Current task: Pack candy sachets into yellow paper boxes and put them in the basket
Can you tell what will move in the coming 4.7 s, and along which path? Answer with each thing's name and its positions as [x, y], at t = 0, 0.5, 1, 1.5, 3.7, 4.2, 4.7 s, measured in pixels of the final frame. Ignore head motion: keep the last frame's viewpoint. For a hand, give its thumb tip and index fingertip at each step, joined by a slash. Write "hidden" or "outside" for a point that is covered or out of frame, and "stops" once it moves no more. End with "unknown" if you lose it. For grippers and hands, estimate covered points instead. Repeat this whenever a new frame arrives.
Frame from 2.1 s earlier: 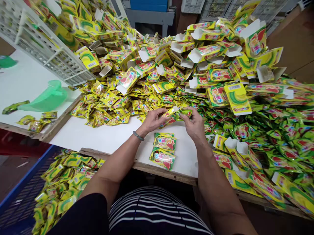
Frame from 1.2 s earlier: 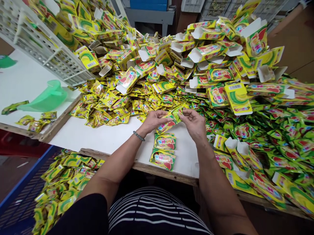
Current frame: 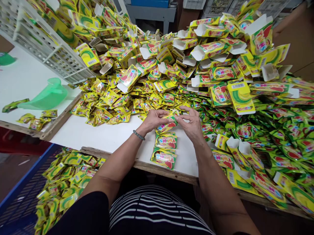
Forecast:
stack of yellow candy boxes: [166, 142] [166, 142] [166, 142] [166, 142] [102, 165] hidden hidden
stack of yellow candy boxes: [164, 159] [164, 159] [164, 159] [164, 159] [161, 164] hidden hidden
left hand: [175, 123]/[173, 117] [174, 113]/[168, 107] [174, 117]/[167, 109] [174, 118]/[169, 111] [122, 165]/[109, 143] unknown
right hand: [176, 117]/[175, 119] [176, 114]/[176, 110] [174, 116]/[173, 112] [175, 116]/[175, 116] [158, 170]/[166, 153] outside/[48, 206] [186, 169]/[193, 156]

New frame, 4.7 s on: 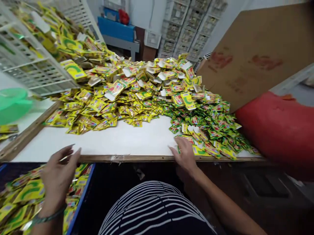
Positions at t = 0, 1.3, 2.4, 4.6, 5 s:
bunch of open yellow boxes: [194, 140] [160, 132] [109, 134] stops
green candy sachet: hidden hidden [164, 122] [159, 119] [156, 121]
left hand: [89, 145]/[83, 142] [154, 139]/[155, 128] [155, 130]/[154, 117] [156, 126]/[152, 123] [157, 125]/[153, 124]
right hand: [170, 148]/[172, 139] [168, 141]/[169, 127] [162, 123]/[164, 121] [158, 117]/[161, 121] [156, 119]/[155, 121]

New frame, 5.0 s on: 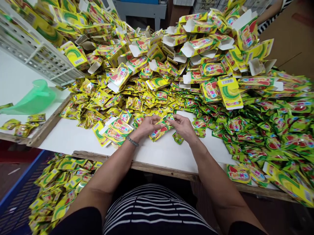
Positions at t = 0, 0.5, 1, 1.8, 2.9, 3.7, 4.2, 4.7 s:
yellow paper candy box: [159, 131] [156, 129] [158, 129] [159, 130] [161, 127] [164, 122] [160, 125] [160, 126]
yellow candy sachet: hidden [175, 122] [178, 118] [167, 120] hidden hidden hidden hidden
left hand: [168, 128]/[164, 124] [165, 124]/[160, 121] [166, 127]/[159, 123] [168, 131]/[166, 124] [169, 122]/[163, 116] [168, 120]/[165, 113] [165, 116]/[160, 113] [163, 115]/[159, 113]
right hand: [167, 119]/[167, 120] [176, 116]/[180, 119] [175, 116]/[182, 115] [166, 121]/[171, 118] [169, 116]/[167, 122] [171, 117]/[172, 111] [167, 118]/[167, 117] [167, 120]/[164, 118]

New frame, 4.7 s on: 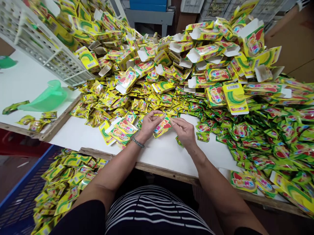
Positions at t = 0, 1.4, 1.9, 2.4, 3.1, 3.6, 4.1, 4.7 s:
yellow paper candy box: [162, 127] [154, 148] stops
green candy sachet: hidden hidden [159, 120] [165, 119] [168, 122] [169, 122] hidden hidden
yellow candy sachet: hidden hidden [172, 122] [172, 124] [172, 126] [171, 118] [175, 120] [181, 122]
yellow paper candy box: [236, 99] [236, 99] [236, 99] [236, 99] [236, 99] [236, 99] [198, 114] [164, 128]
left hand: [166, 116]/[162, 114] [157, 120]/[149, 110] [161, 118]/[158, 117] [166, 117]/[161, 116] [170, 122]/[164, 120] [172, 121]/[162, 117] [171, 118]/[166, 116] [167, 124]/[168, 124]

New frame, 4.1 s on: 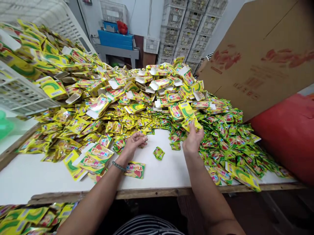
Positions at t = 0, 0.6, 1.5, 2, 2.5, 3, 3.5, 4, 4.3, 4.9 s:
yellow paper candy box: [169, 130] [143, 149] [146, 151] [143, 153] [143, 153] [144, 151] [145, 150] [146, 150] [146, 150] [142, 147]
left hand: [147, 138]/[143, 136] [144, 143]/[146, 144] [152, 150]/[150, 144] [152, 153]/[150, 149] [151, 150]/[149, 147] [152, 147]/[149, 147] [152, 147]/[150, 143] [152, 151]/[151, 147] [152, 147]/[150, 144] [146, 141]/[142, 137]

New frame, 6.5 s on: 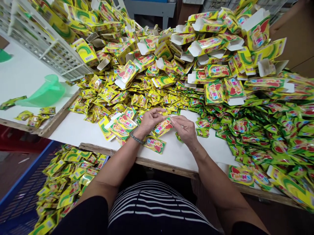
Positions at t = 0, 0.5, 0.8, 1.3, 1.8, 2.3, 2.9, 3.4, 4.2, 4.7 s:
yellow paper candy box: [163, 127] [156, 146] stops
green candy sachet: [179, 136] [179, 130] [180, 125] [176, 119] [175, 124] [175, 121] [185, 114] [186, 114] [182, 114] hidden
yellow candy sachet: hidden [162, 112] [164, 113] [167, 121] [171, 125] [170, 124] [177, 113] [181, 117] [177, 114] [174, 113]
yellow paper candy box: [127, 74] [127, 74] [127, 74] [127, 74] [127, 74] [127, 74] [162, 98] [165, 119] [168, 124] [168, 123]
left hand: [169, 119]/[166, 114] [165, 112]/[160, 110] [166, 115]/[161, 112] [173, 117]/[166, 119] [175, 124]/[170, 121] [170, 110]/[166, 110] [162, 88]/[152, 85] [170, 119]/[166, 117] [177, 125]/[171, 120] [176, 122]/[171, 118]
right hand: [172, 121]/[167, 122] [178, 134]/[181, 132] [176, 123]/[182, 127] [175, 118]/[176, 115] [173, 125]/[175, 115] [169, 120]/[171, 121] [177, 114]/[177, 111] [180, 113]/[181, 111] [177, 115]/[179, 112] [176, 114]/[174, 112]

